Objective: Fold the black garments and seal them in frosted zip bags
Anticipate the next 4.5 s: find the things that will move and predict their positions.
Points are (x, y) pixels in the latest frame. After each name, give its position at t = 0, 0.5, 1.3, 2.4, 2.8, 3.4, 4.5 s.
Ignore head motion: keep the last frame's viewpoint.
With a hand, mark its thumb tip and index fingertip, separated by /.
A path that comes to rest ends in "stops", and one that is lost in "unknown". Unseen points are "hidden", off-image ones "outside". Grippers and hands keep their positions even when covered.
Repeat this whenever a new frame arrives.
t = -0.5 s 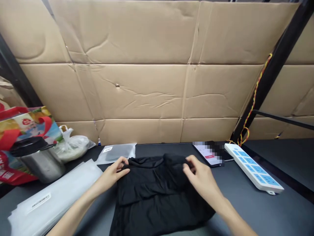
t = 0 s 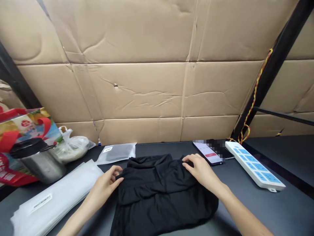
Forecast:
black garment: (119, 153) (119, 153) (119, 153) (119, 153) (122, 152) (160, 161) (155, 167)
black garment: (158, 182) (165, 194) (157, 193) (154, 198) stops
frosted zip bag: (117, 153) (117, 153) (117, 153) (117, 153) (115, 153) (156, 161) (154, 166)
left hand: (123, 177)/(122, 173) (114, 218)/(123, 210) (132, 159)/(133, 151) (142, 183)/(146, 168) (120, 162)/(125, 160) (149, 163)/(156, 162) (131, 177)/(136, 181)
right hand: (185, 162)/(184, 160) (204, 183)/(205, 185) (173, 157)/(174, 157) (181, 174)/(176, 166) (182, 169)/(179, 160) (179, 166)/(178, 151) (183, 167)/(180, 163)

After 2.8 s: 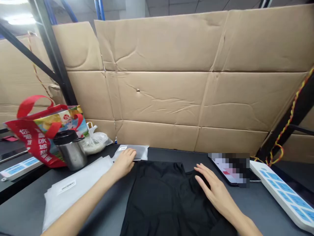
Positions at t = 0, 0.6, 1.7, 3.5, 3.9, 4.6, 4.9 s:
black garment: (137, 153) (176, 168) (172, 174) (163, 202) (164, 202) (177, 197) (171, 186)
frosted zip bag: (132, 153) (171, 168) (170, 172) (82, 187) (82, 183) stops
left hand: (134, 162)/(139, 160) (163, 168)/(170, 168) (146, 179)/(150, 183) (54, 184)/(77, 173) (151, 184)/(155, 182) (161, 180)/(156, 180) (145, 166)/(143, 168)
right hand: (197, 181)/(193, 170) (195, 178)/(194, 161) (199, 180)/(196, 175) (171, 214)/(162, 201) (175, 199)/(170, 189) (199, 182)/(197, 176) (207, 174)/(207, 171)

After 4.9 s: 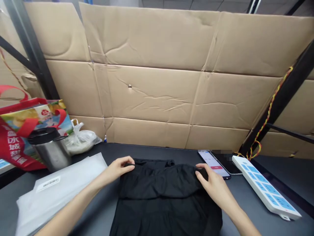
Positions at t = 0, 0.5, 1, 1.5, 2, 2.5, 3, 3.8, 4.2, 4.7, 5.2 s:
black garment: (162, 184) (161, 184) (167, 206) (162, 202) (162, 193) (163, 186) (161, 191) stops
left hand: (136, 165)/(134, 167) (131, 167)/(135, 166) outside/(124, 232) (125, 171)/(132, 171) (140, 176)/(148, 170) (142, 175)/(150, 165) (125, 165)/(132, 158) (127, 167)/(134, 159) stops
right hand: (197, 169)/(196, 167) (193, 174)/(192, 176) (218, 193)/(217, 194) (176, 169)/(173, 171) (191, 181)/(192, 188) (185, 166)/(182, 170) (192, 165)/(188, 163) stops

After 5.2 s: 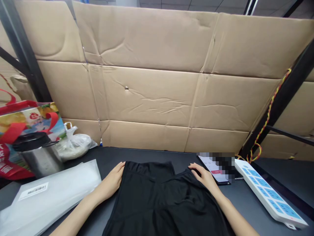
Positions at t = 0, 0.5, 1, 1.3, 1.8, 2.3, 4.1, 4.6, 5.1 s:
black garment: (159, 200) (159, 200) (159, 200) (159, 200) (152, 204) (156, 213) (162, 204) (162, 194) (161, 189)
left hand: (123, 174)/(130, 166) (122, 174)/(130, 165) (123, 174)/(131, 167) (122, 163)/(126, 159) (125, 166)/(126, 164) (115, 191)/(127, 184) unknown
right hand: (193, 171)/(189, 168) (193, 171)/(189, 168) (193, 171)/(189, 168) (193, 164)/(190, 163) (169, 164)/(168, 165) (174, 190)/(170, 192) (206, 200)/(201, 204) (195, 186)/(201, 193) (199, 176)/(202, 178)

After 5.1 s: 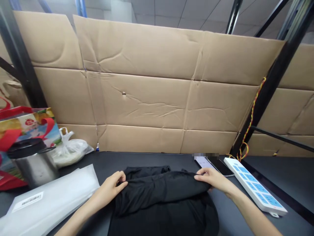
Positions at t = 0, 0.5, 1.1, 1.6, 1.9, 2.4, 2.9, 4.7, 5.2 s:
black garment: (159, 190) (137, 196) (151, 191) (146, 193) (145, 198) (143, 197) (144, 190) (148, 178) (154, 181)
frosted zip bag: (49, 200) (49, 200) (49, 200) (49, 200) (49, 200) (50, 200) (63, 195) (147, 177) (151, 181)
left hand: (127, 181)/(123, 184) (127, 180)/(123, 184) (131, 180)/(125, 184) (137, 186)/(135, 188) (133, 187)/(134, 188) (94, 191)/(94, 189) (90, 175)/(86, 180) (156, 183)/(157, 192) (150, 202)/(157, 181)
right hand: (195, 175)/(198, 176) (152, 188)/(148, 183) (173, 178)/(180, 181) (156, 186)/(157, 177) (141, 226)/(141, 190) (146, 220)/(140, 189) (150, 194)/(144, 182) (149, 188)/(136, 180) (170, 193)/(162, 194)

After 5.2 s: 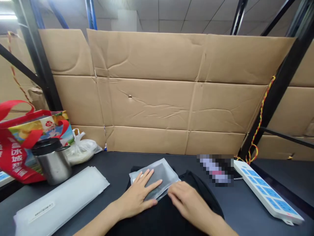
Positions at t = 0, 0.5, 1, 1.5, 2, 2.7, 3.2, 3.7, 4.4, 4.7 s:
black garment: (158, 180) (155, 179) (157, 178) (157, 177) (126, 159) (115, 160) stops
black garment: (162, 218) (162, 218) (162, 218) (162, 218) (162, 218) (159, 197) (153, 208) (164, 202) stops
frosted zip bag: (155, 179) (152, 179) (155, 178) (154, 178) (122, 159) (113, 160) stops
left hand: (154, 200)/(161, 180) (179, 182)/(179, 183) (135, 200)/(137, 208) (155, 188)/(162, 174) (110, 163)/(126, 155) (134, 168)/(134, 170) (130, 190)/(137, 186) (143, 190)/(152, 177) unknown
right hand: (174, 192)/(167, 192) (184, 180)/(181, 186) (182, 182)/(179, 186) (182, 182)/(179, 185) (183, 182)/(178, 183) (172, 170)/(171, 171) (177, 189)/(175, 190) (189, 173)/(190, 173) outside/(206, 220) (209, 221)/(205, 224)

